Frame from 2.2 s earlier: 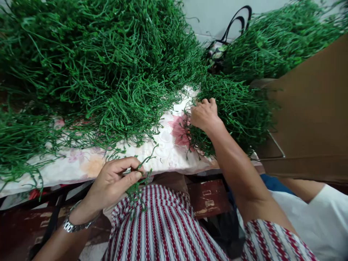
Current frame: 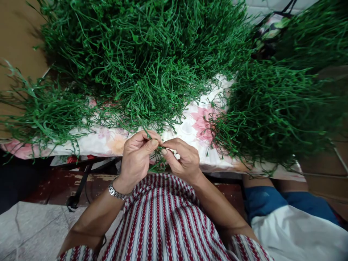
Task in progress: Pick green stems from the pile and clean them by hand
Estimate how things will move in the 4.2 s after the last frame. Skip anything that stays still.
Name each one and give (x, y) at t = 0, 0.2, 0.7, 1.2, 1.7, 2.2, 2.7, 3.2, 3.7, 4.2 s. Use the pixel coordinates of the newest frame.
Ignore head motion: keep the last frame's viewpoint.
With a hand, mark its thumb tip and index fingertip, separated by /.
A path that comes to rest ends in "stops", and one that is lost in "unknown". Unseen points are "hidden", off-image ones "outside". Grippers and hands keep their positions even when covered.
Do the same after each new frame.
branching green stem sprig: (157, 152) (156, 152) (155, 160) (153, 165) (155, 157) (155, 157) (155, 161) (149, 164) (154, 159) (154, 158)
left hand: (160, 140)/(158, 141) (157, 138)/(155, 140) (162, 145)/(156, 148) (158, 148)/(154, 153) (159, 143)/(157, 144) (157, 146)/(156, 144) (160, 150)/(156, 153) (158, 151)/(152, 155) (160, 143)/(153, 146) (161, 142)/(154, 143)
right hand: (163, 151)/(160, 147) (163, 149)/(161, 148) (159, 158)/(160, 162) (164, 175)/(167, 181) (155, 159)/(156, 146) (157, 157)/(161, 152) (159, 161)/(164, 166) (171, 162)/(172, 167) (157, 158)/(159, 153) (160, 155)/(161, 150)

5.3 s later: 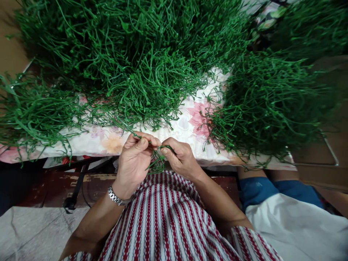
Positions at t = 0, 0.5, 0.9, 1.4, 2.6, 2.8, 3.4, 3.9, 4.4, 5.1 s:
branching green stem sprig: (156, 155) (153, 163) (153, 158) (164, 146) (162, 152) (164, 153) (163, 165) (160, 176) (152, 173) (157, 151)
left hand: (150, 138)/(147, 141) (161, 150)/(155, 153) (153, 146)/(155, 146) (165, 129)/(169, 132) (156, 147)/(161, 150) (158, 150)/(163, 151) (160, 164)/(159, 172) (159, 181)/(149, 188) (151, 168)/(143, 175) (154, 149)/(153, 158)
right hand: (161, 148)/(162, 152) (170, 165)/(172, 170) (328, 83)/outside (242, 129)/(235, 119) (172, 152)/(169, 146) (170, 153)/(167, 148) (166, 168)/(165, 165) (167, 184)/(167, 185) (171, 161)/(170, 165) (159, 151)/(157, 152)

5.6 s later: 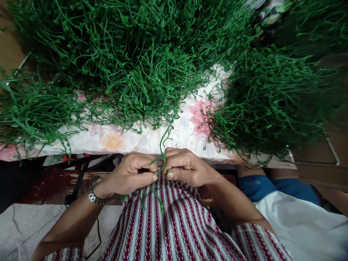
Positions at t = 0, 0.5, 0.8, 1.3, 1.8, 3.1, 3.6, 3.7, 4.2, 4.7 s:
branching green stem sprig: (159, 170) (154, 164) (159, 158) (161, 159) (161, 159) (166, 175) (162, 163) (163, 157) (167, 156) (161, 158)
left hand: (158, 174)/(148, 179) (159, 160)/(158, 164) (161, 155)/(159, 155) (161, 154)/(159, 158) (162, 157)/(158, 159) (161, 178)/(154, 180) (165, 159)/(163, 163) (166, 156)/(166, 156) (164, 153)/(168, 159) (166, 156)/(162, 159)
right hand: (165, 176)/(165, 179) (176, 153)/(173, 158) (164, 155)/(160, 154) (163, 159)/(161, 159) (164, 159)/(164, 159) (168, 180)/(172, 181) (174, 152)/(172, 155) (168, 152)/(166, 155) (173, 161)/(167, 159) (164, 162)/(167, 167)

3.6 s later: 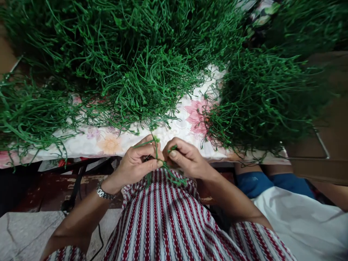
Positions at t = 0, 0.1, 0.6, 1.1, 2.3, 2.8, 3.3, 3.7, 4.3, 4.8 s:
branching green stem sprig: (159, 163) (161, 157) (165, 156) (158, 158) (156, 164) (155, 168) (154, 165) (151, 164) (157, 174) (154, 164)
left hand: (162, 159)/(161, 163) (164, 156)/(164, 156) (162, 153)/(165, 159) (163, 156)/(159, 159) (162, 150)/(158, 151) (161, 153)/(157, 157) (158, 151)/(155, 152) (159, 151)/(155, 153) (156, 154)/(151, 157) (163, 154)/(159, 158)
right hand: (171, 152)/(169, 155) (165, 152)/(164, 155) (170, 160)/(164, 159) (162, 162)/(165, 167) (163, 162)/(166, 167) (164, 167)/(162, 172) (163, 161)/(164, 167) (160, 160)/(166, 165) (170, 167)/(166, 172) (154, 178)/(161, 174)

